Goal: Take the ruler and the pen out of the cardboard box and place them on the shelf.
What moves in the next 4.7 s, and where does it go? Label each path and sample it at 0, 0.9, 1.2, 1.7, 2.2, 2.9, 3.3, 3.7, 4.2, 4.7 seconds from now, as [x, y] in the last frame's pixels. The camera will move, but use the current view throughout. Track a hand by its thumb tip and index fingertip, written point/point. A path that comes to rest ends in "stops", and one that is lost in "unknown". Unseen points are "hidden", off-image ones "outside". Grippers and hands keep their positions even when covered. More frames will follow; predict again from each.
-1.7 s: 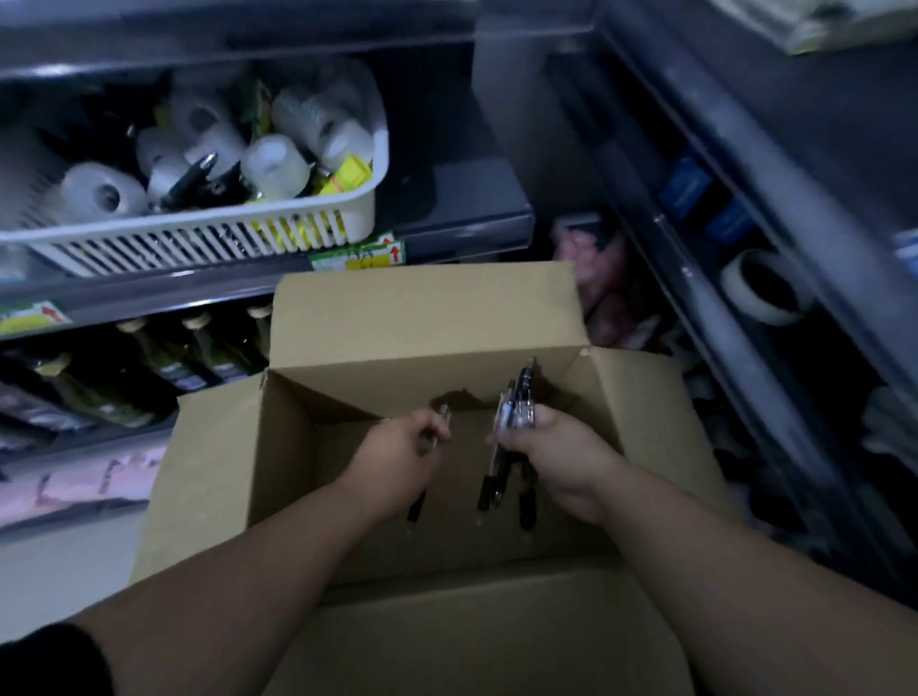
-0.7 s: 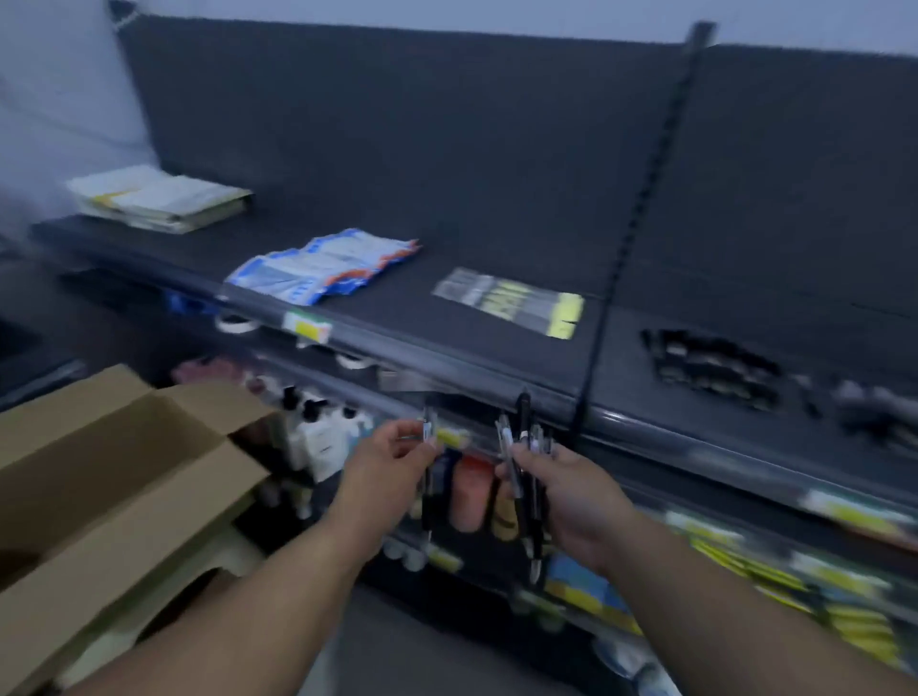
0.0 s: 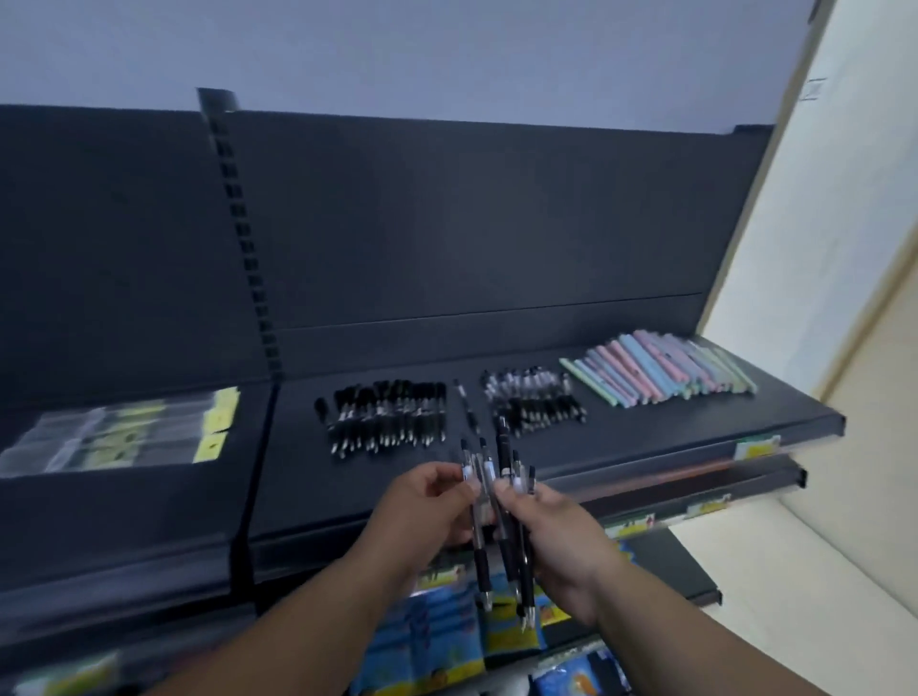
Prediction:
clear pen with black grip: [475, 524] [540, 377] hidden hidden hidden hidden hidden hidden hidden hidden
handful of pens: [512, 524] [642, 389] [644, 378] [623, 371] [617, 355] [608, 353] [603, 349] [593, 360] [548, 369] hidden
left hand: [475, 478]/[474, 477] [542, 370]/[534, 374] [545, 378]/[521, 356] [577, 359]/[575, 363] [611, 379]/[609, 379] [553, 367]/[544, 367] [589, 379]/[584, 382] [531, 379]/[513, 373] [504, 378]/[504, 379] [352, 406]/[338, 389]
right hand: [490, 480]/[492, 486] [618, 359]/[612, 374] [622, 347]/[609, 360] [607, 341]/[595, 349] [606, 329]/[599, 329] [598, 329]/[587, 331] [601, 331]/[594, 330] [583, 348]/[576, 361] [538, 352]/[531, 358] [413, 386]/[426, 377]

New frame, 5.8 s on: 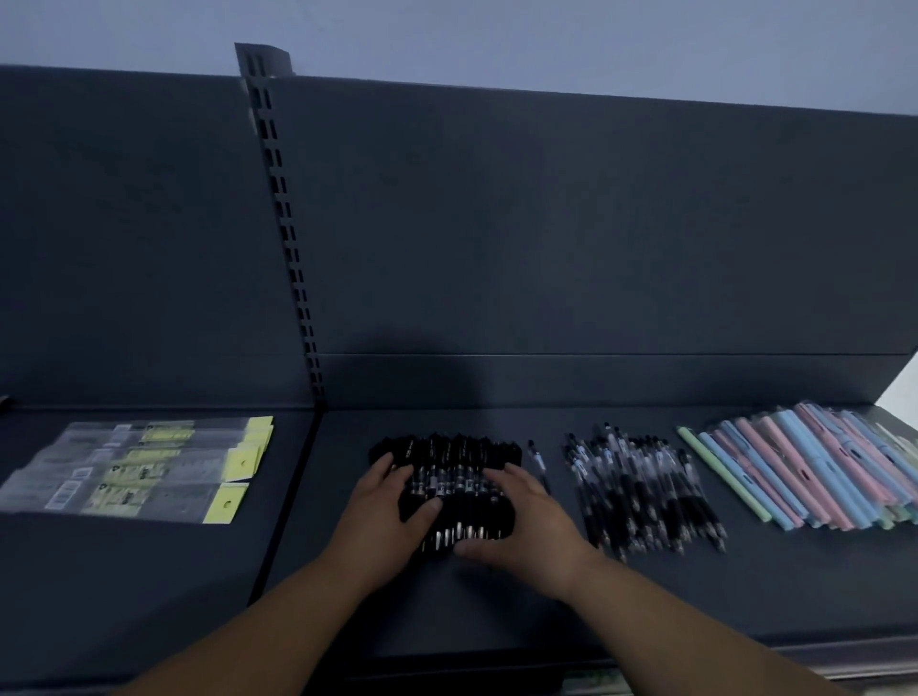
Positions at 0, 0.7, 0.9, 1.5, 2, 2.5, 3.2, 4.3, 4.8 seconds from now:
pile of black pens: [452, 491] [437, 484] [441, 486] [438, 483] [434, 481] [435, 479] [455, 481] stops
stack of packaged clear rulers: [143, 468] [143, 468] [143, 468] [143, 468] [143, 468] [143, 468] [143, 468] [199, 488] [214, 492]
left hand: [436, 493]/[408, 452] [420, 492]/[409, 452] [439, 507]/[433, 456] [398, 483]/[382, 445] [414, 495]/[400, 444] [407, 498]/[399, 457] [182, 522]/[170, 481] [136, 463]/[135, 418] [145, 474]/[149, 429]
right hand: [452, 545]/[484, 461] [470, 483]/[489, 446] [545, 501]/[533, 488] [438, 540]/[462, 458] [421, 517]/[444, 442] [440, 496]/[453, 452] [297, 534]/[293, 476] [150, 483]/[210, 427] [173, 478]/[225, 430]

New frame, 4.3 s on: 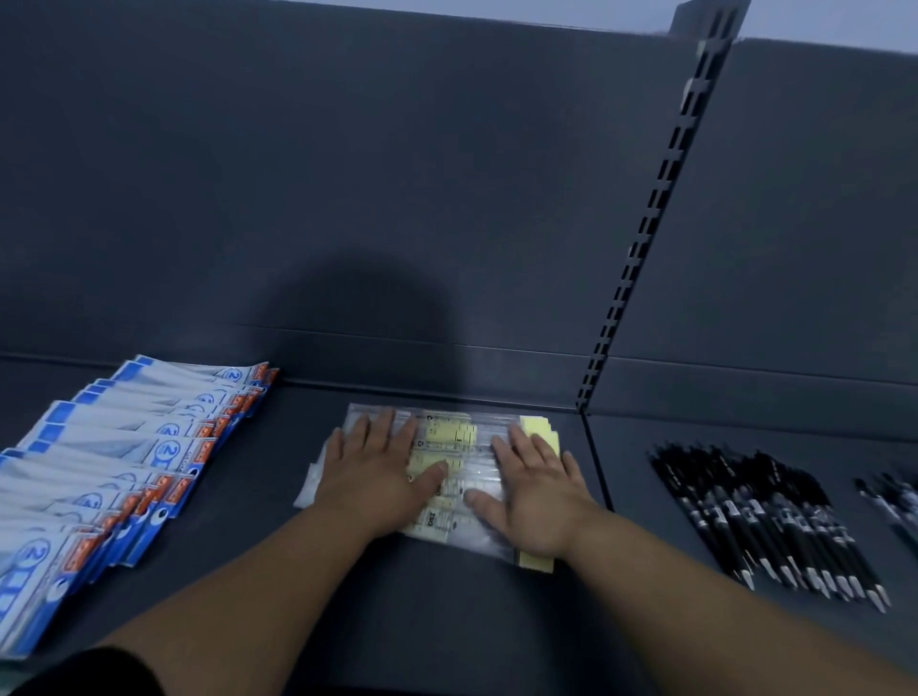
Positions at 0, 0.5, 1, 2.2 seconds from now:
pile of black pens: [767, 519] [767, 519] [737, 515] [803, 530]
stack of packaged clear rulers: [438, 478] [442, 482] [388, 462] [388, 462]
pile of clear pens with black grips: [895, 505] [895, 505] [895, 505] [895, 540]
left hand: [444, 461]/[413, 408] [462, 475]/[431, 421] [753, 517]/[713, 445] outside/[898, 487]
right hand: [469, 485]/[494, 426] [503, 485]/[520, 432] [788, 505]/[798, 456] outside

